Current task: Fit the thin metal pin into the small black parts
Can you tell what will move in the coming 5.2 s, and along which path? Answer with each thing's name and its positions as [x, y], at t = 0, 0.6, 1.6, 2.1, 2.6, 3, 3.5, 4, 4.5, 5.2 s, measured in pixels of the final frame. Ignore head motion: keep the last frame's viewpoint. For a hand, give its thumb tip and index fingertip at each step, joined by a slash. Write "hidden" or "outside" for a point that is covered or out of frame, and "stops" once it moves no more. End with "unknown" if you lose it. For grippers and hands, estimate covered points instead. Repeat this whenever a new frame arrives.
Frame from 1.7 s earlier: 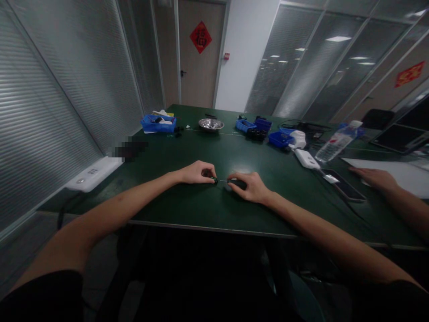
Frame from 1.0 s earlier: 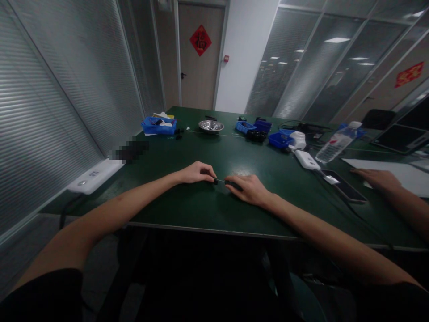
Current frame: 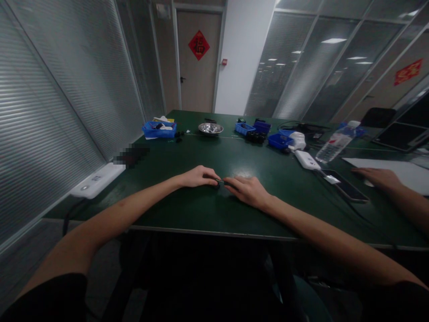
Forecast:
black-handled tool with thin metal pin: [229, 184] [233, 184] [234, 183] [232, 184] [234, 183] [235, 184] [233, 183] [237, 179] stops
small black part: [214, 181] [214, 179] [213, 179] [215, 181] [214, 179] [214, 179] [214, 180] [214, 179] [210, 173] [165, 148]
left hand: [217, 186]/[222, 184] [216, 183]/[221, 176] [214, 183]/[218, 180] [216, 185]/[221, 182] [215, 183]/[219, 180] [215, 183]/[219, 180] [216, 184]/[221, 180] [216, 185]/[221, 182] [210, 176]/[217, 174] [164, 154]/[167, 149]
right hand: [228, 189]/[224, 181] [230, 186]/[226, 181] [231, 186]/[227, 181] [229, 187]/[224, 180] [231, 187]/[226, 182] [232, 186]/[227, 182] [230, 185]/[225, 180] [232, 179]/[229, 176] stops

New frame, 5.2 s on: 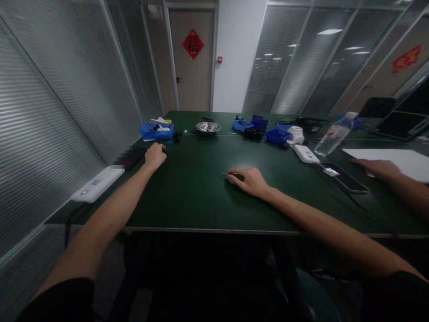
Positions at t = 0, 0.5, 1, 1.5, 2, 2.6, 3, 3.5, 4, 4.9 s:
small black part: hidden hidden hidden hidden hidden hidden hidden [160, 151] [162, 151] [189, 158]
left hand: [163, 155]/[166, 150] [161, 153]/[162, 151] [159, 152]/[160, 150] [159, 151]/[162, 151] [158, 152]/[161, 146] [158, 153]/[162, 146] [157, 153]/[161, 147] [160, 152]/[161, 150] [164, 152]/[163, 150] [190, 159]/[194, 157]

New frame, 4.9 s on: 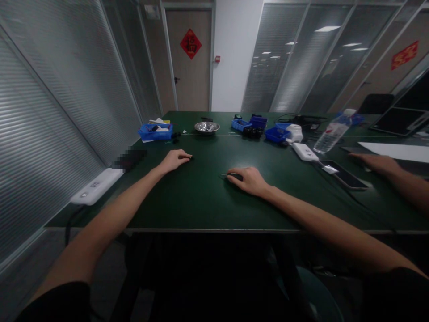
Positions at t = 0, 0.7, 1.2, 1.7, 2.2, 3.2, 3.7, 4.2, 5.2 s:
small black part: [188, 158] [212, 174] [212, 175] [212, 175] [212, 175] [210, 177] [209, 179] [212, 183] [168, 151]
left hand: [189, 160]/[193, 157] [212, 176]/[218, 174] [212, 176]/[218, 175] [212, 176]/[218, 175] [213, 177]/[218, 176] [211, 179]/[220, 173] [211, 183]/[216, 185] [214, 187]/[222, 186] [170, 155]/[170, 151]

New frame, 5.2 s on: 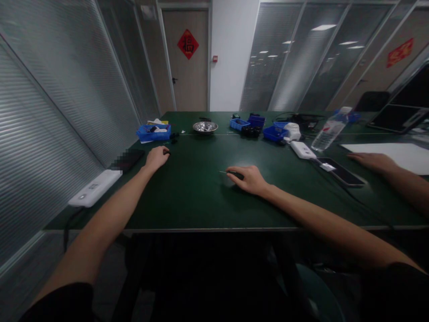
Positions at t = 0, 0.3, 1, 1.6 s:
small black part: hidden hidden [164, 153] [209, 177]
left hand: [168, 155]/[169, 152] [165, 154]/[165, 151] [164, 155]/[167, 152] [209, 181]/[213, 177]

